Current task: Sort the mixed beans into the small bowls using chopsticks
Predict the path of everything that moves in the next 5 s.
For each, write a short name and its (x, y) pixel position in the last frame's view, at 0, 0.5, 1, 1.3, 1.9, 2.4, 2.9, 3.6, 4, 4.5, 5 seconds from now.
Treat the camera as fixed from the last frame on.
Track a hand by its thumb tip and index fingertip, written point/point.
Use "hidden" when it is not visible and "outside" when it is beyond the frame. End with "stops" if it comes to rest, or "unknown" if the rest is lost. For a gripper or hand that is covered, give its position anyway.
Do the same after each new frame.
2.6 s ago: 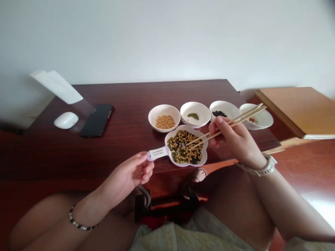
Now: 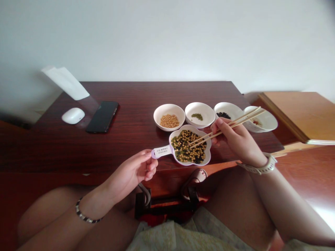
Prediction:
pair of wooden chopsticks: (227, 128) (227, 127) (227, 127) (227, 127) (237, 119) (222, 110) (226, 122) (218, 128) (219, 129) (220, 128) (223, 126)
right hand: (216, 119)/(214, 133) (216, 119)/(215, 133) (216, 119)/(214, 133) (215, 120)/(215, 133) (232, 105)/(227, 122) (221, 95)/(214, 110) (222, 109)/(214, 124) (212, 118)/(207, 133) (211, 118)/(207, 134) (212, 118)/(209, 133) (215, 115)/(212, 131)

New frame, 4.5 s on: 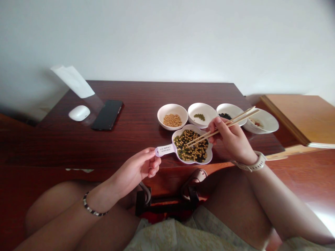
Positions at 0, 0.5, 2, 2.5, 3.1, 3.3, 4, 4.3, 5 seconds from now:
pair of wooden chopsticks: (222, 127) (226, 126) (240, 120) (248, 131) (249, 133) (262, 131) (235, 117) (235, 114) (239, 118)
left hand: (159, 153)/(157, 156) (160, 154)/(157, 156) (161, 155)/(159, 160) (160, 156)/(161, 163) (159, 157)/(160, 164) (162, 156)/(163, 164) (164, 137)/(170, 142) (165, 137)/(171, 140) (166, 136)/(171, 139)
right hand: (215, 117)/(212, 132) (218, 115)/(215, 130) (244, 106)/(231, 117) (258, 114)/(239, 129) (261, 120)/(234, 133) (270, 115)/(241, 131) (235, 104)/(223, 122) (235, 102)/(224, 119) (235, 107)/(224, 126)

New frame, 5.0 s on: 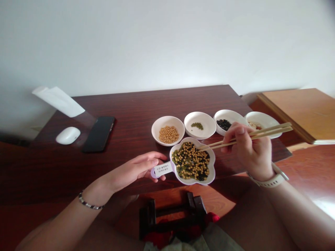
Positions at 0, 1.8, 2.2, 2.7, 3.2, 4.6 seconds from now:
pair of wooden chopsticks: (244, 138) hidden (236, 129) (230, 129) (231, 129) (217, 128)

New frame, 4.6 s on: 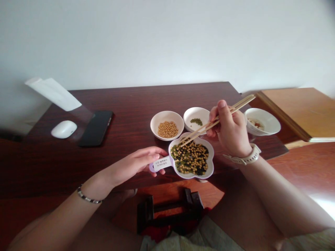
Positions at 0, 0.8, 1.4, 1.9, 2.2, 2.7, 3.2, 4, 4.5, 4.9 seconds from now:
pair of wooden chopsticks: (216, 121) (204, 126) (205, 127) (205, 127) (204, 128) (205, 127) (204, 127) (207, 126) (208, 125) (206, 127)
right hand: (222, 99)/(210, 121) (200, 113)/(196, 131) (202, 112)/(197, 130) (203, 112)/(198, 131) (199, 113)/(195, 131) (202, 114)/(197, 131) (200, 113)/(196, 131) (203, 115)/(198, 133) (206, 114)/(200, 131) (203, 115)/(198, 131)

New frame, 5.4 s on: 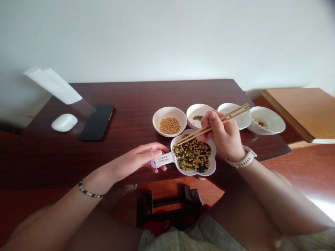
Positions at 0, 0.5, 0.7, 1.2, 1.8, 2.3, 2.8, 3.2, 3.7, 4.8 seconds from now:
pair of wooden chopsticks: (212, 125) (206, 125) (204, 128) (207, 130) (206, 130) (216, 119) (217, 113) (210, 124) (206, 126) (209, 123)
right hand: (210, 113)/(204, 129) (203, 112)/(199, 129) (200, 114)/(198, 131) (205, 115)/(201, 132) (203, 115)/(200, 132) (221, 96)/(216, 116) (225, 92)/(213, 112) (211, 105)/(206, 124) (202, 111)/(200, 128) (207, 106)/(202, 125)

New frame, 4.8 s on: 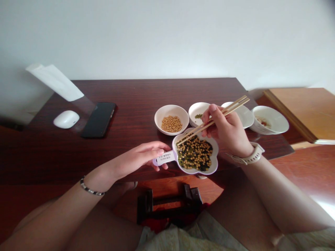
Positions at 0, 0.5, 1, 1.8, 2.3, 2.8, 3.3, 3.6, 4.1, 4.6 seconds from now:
pair of wooden chopsticks: (213, 121) (213, 120) (213, 120) (211, 122) (211, 123) (212, 123) (226, 111) (231, 110) (225, 114) (211, 124)
right hand: (211, 104)/(205, 123) (211, 104)/(205, 123) (211, 105)/(206, 124) (207, 108)/(203, 125) (207, 109)/(203, 126) (211, 105)/(206, 123) (233, 90)/(225, 108) (236, 91)/(224, 110) (233, 92)/(222, 113) (207, 106)/(205, 126)

